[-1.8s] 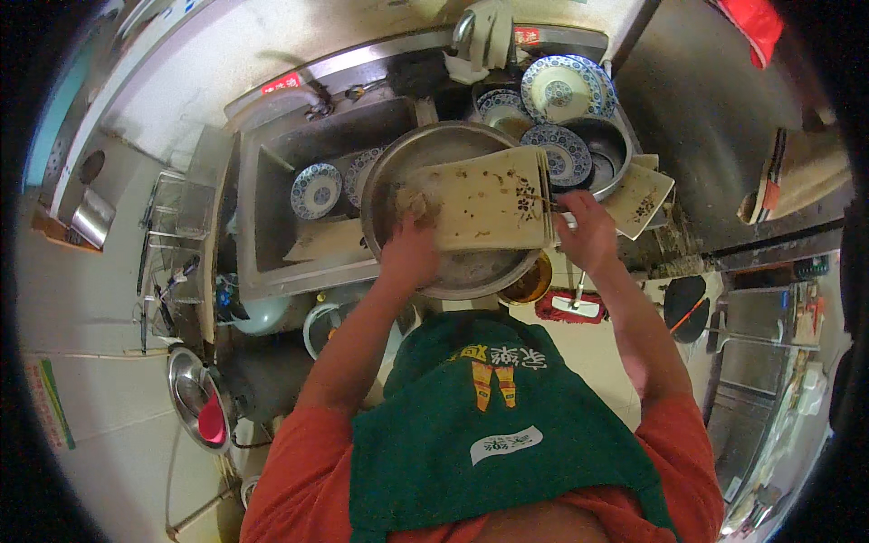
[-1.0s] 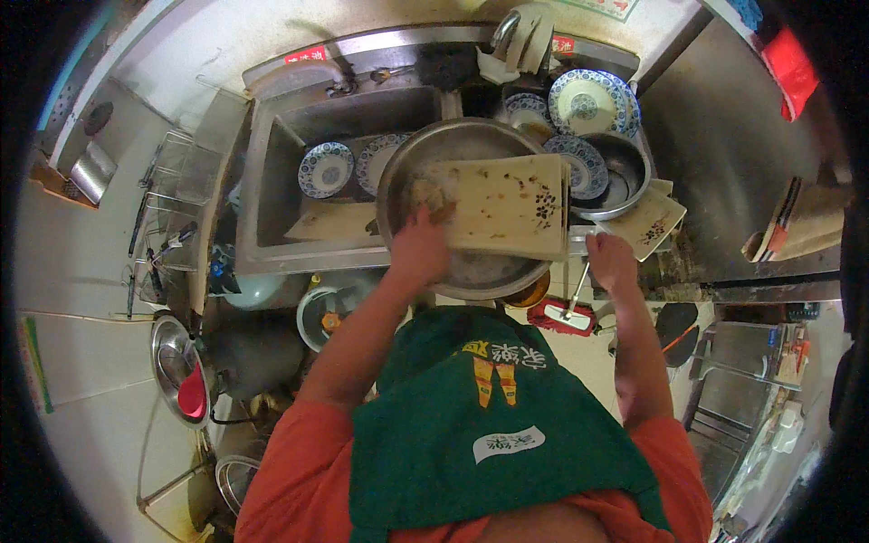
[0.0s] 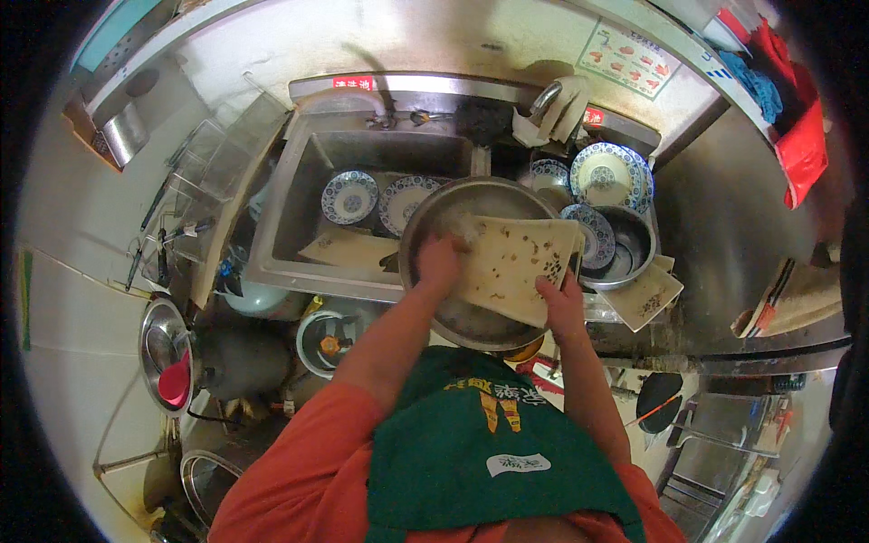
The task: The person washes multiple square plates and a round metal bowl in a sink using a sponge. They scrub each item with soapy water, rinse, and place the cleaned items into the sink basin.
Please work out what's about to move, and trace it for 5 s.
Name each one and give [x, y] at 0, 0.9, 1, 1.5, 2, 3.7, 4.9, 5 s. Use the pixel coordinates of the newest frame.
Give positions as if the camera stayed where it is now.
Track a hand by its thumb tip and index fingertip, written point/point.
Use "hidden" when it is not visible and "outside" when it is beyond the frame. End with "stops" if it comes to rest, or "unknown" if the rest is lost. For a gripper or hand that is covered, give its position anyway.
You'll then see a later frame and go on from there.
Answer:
brown dish sponge: [458, 239] [451, 231] [448, 240] [519, 261] [501, 248] [501, 277] [491, 264] [519, 267]
cream rectangular plate with flower print: [513, 265] [568, 262] [590, 264] [513, 272] [520, 267] [516, 199] [531, 262] [527, 261]
left hand: [456, 254]/[457, 246] [465, 259]/[458, 231] [461, 267]/[452, 242] [516, 266]/[511, 257] [503, 258]/[500, 234] [513, 268]/[502, 264] [501, 276]/[497, 251] [523, 279]/[521, 250]
right hand: [542, 276]/[545, 265] [593, 303]/[599, 285] [611, 306]/[617, 283] [544, 301]/[544, 277] [544, 289]/[543, 272] [540, 269]/[545, 250] [570, 279]/[565, 275] [560, 280]/[556, 276]

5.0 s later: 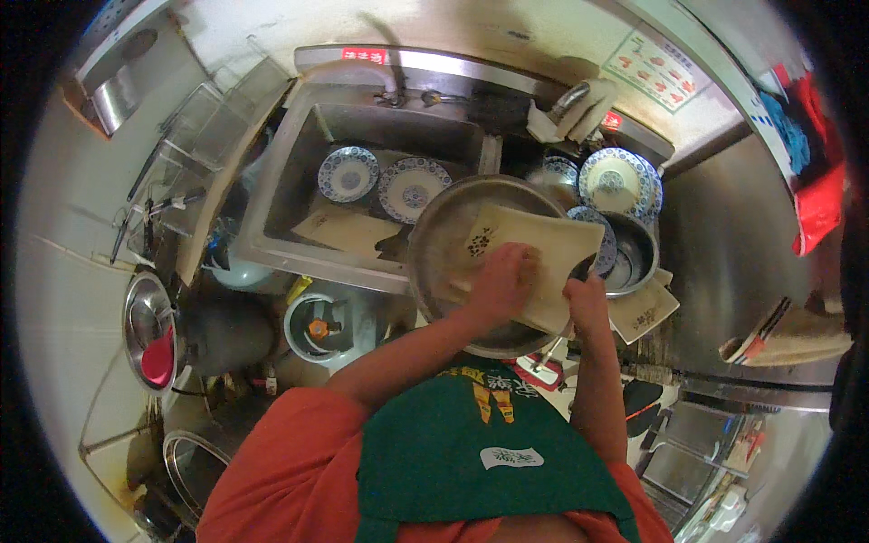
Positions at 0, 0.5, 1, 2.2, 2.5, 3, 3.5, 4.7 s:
brown dish sponge: [523, 269] [477, 231] [541, 280] [500, 272] [538, 281] [479, 238] [461, 244] [447, 257]
cream rectangular plate with flower print: [532, 265] [525, 281] [517, 267] [541, 276] [518, 275] [522, 280] [557, 270] [343, 228]
left hand: [525, 282]/[527, 252] [491, 245]/[483, 225] [543, 292]/[541, 260] [495, 286]/[509, 254] [551, 303]/[559, 276] [499, 243]/[494, 230] [485, 264]/[478, 236] [344, 223]/[317, 235]
right hand: [564, 287]/[559, 282] [558, 312]/[559, 303] [563, 281]/[553, 277] [594, 266]/[565, 251] [541, 313]/[546, 283] [543, 315]/[552, 288] [599, 309]/[603, 275] [509, 332]/[501, 315]

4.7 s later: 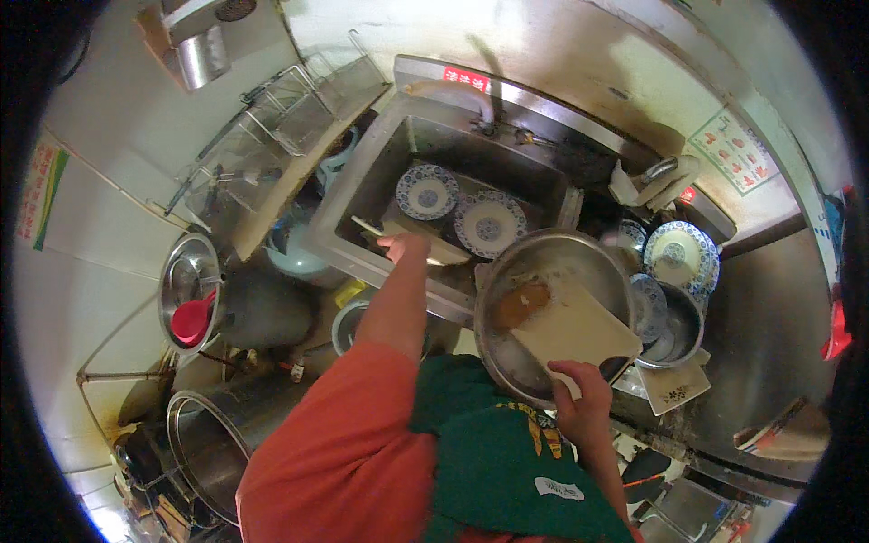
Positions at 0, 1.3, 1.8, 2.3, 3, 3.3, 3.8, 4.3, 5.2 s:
brown dish sponge: [520, 303] [546, 295] [586, 326] [546, 298] [586, 322] [611, 280] [605, 348] [524, 295] [593, 353]
cream rectangular plate with flower print: [576, 333] [580, 343] [580, 336] [584, 341] [581, 329] [583, 324] [590, 313] [613, 316] [572, 335]
left hand: [414, 239]/[384, 244] [534, 308]/[535, 276] [573, 341]/[585, 316] [542, 312]/[545, 279] [576, 325]/[584, 308] [600, 294]/[607, 272] [595, 373]/[611, 342] [544, 270]/[543, 272] [587, 371]/[602, 350]
right hand: [560, 386]/[558, 369] [618, 365]/[620, 362] [621, 343]/[620, 333] [623, 359]/[649, 344] [630, 324]/[608, 315] [603, 345]/[608, 319] [628, 329]/[628, 318] [634, 347]/[639, 334] [592, 366]/[598, 344]

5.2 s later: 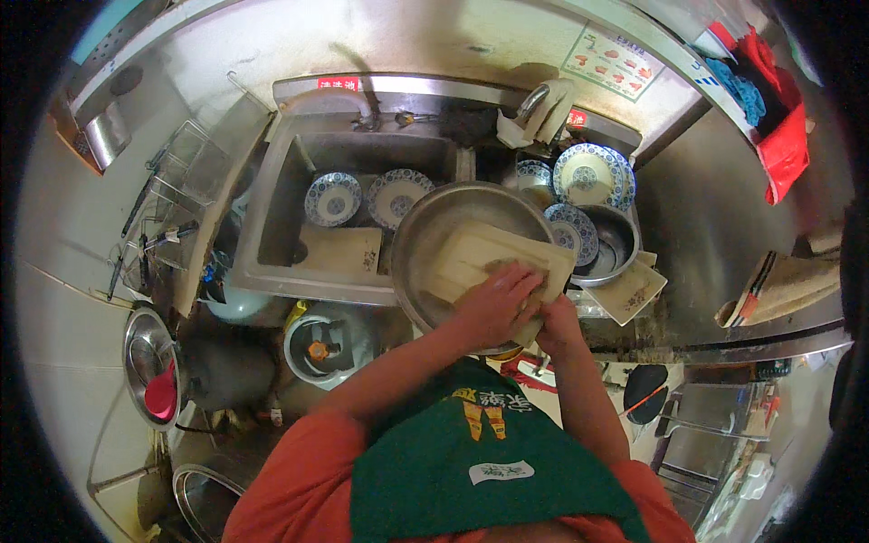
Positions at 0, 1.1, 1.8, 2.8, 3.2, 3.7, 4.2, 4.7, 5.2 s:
brown dish sponge: [523, 282] [479, 200] [458, 279] [450, 289] [450, 289] [450, 289] [474, 249] [480, 232] [546, 281]
cream rectangular plate with flower print: [500, 276] [512, 271] [546, 247] [296, 252] [319, 255] [337, 251] stops
cream rectangular plate with flower print: [495, 294] [495, 294] [495, 294] [495, 294] [495, 294] [508, 269] [519, 268] [522, 273] [520, 257]
left hand: [528, 304]/[533, 278] [494, 200]/[488, 196] [467, 282]/[448, 267] [312, 242]/[300, 252] [313, 255]/[296, 266] [430, 268]/[415, 232] [487, 282]/[489, 254] [502, 246]/[489, 218] [543, 303]/[550, 264]
right hand: [532, 298]/[531, 277] [526, 313]/[530, 278] [588, 290]/[599, 262] [528, 305]/[521, 288] [547, 310]/[544, 297] [560, 289]/[567, 281] [549, 256]/[532, 257] [546, 284]/[538, 273] [562, 268]/[551, 265]

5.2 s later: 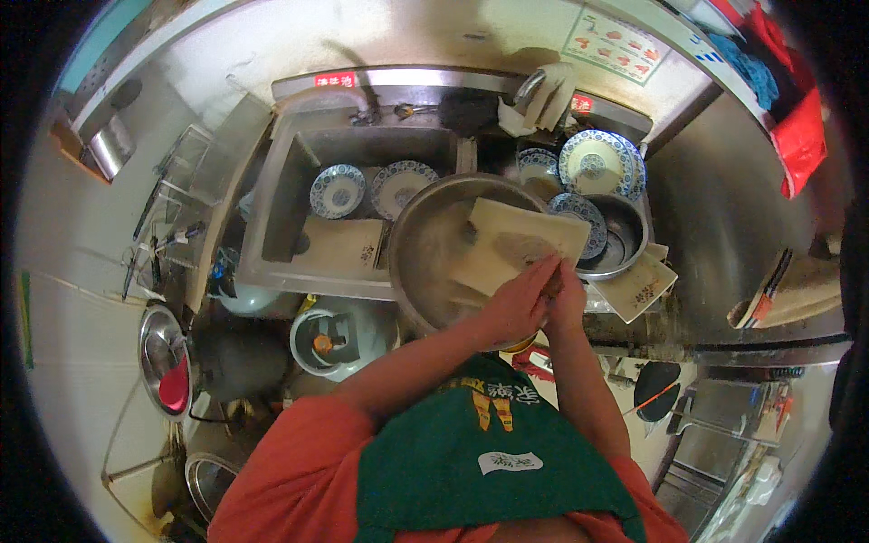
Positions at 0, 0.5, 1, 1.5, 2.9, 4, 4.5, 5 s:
brown dish sponge: [545, 277] [470, 236] [456, 241] [482, 261] [472, 245] [525, 286] [473, 255] [448, 259]
cream rectangular plate with flower print: [519, 251] [528, 244] [518, 210] [486, 215] [523, 272] [495, 264] [522, 269] [528, 274]
left hand: [542, 299]/[549, 258] [477, 245]/[467, 228] [478, 237]/[474, 226] [494, 249]/[496, 246] [476, 253]/[466, 233] [537, 295]/[544, 267] [489, 257]/[484, 243] [458, 272]/[446, 242]
right hand: [564, 263]/[554, 258] [587, 254]/[580, 238] [533, 264]/[536, 238] [526, 278]/[545, 255] [560, 325]/[564, 284] [519, 310]/[523, 280] [539, 307]/[547, 283] [574, 297]/[576, 272]

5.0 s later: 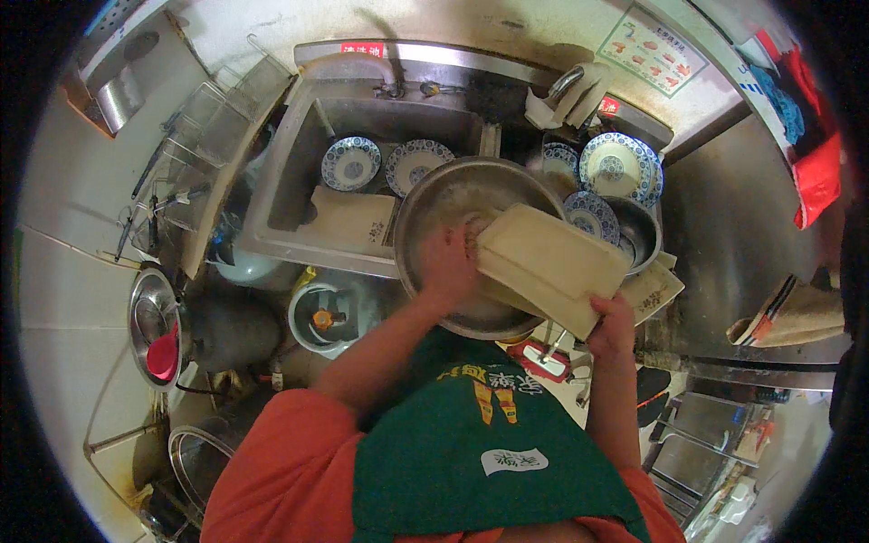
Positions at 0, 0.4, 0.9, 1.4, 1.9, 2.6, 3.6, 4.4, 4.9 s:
brown dish sponge: [466, 243] [457, 242] [447, 240] [447, 240] [447, 240] [553, 252] [516, 248] [552, 258] [517, 234]
cream rectangular plate with flower print: [551, 266] [493, 216] [319, 220] [342, 209] [348, 215] stops
cream rectangular plate with flower print: [512, 295] [512, 295] [512, 295] [512, 295] [527, 243] [528, 235] [546, 231] [540, 216] [509, 209]
left hand: [475, 257]/[466, 225] [473, 212]/[489, 212] [342, 205]/[346, 209] [354, 220]/[349, 216] [358, 182]/[348, 178] [541, 264]/[548, 234] [522, 257]/[523, 253] [543, 293]/[555, 273] [523, 259]/[527, 239]
right hand: [590, 295]/[592, 270] [548, 282]/[542, 267] [551, 275]/[555, 256] [570, 305]/[578, 292] [562, 295]/[570, 290] [581, 245]/[560, 241] [583, 277]/[588, 247] [610, 245]/[586, 238] [570, 277]/[571, 248]

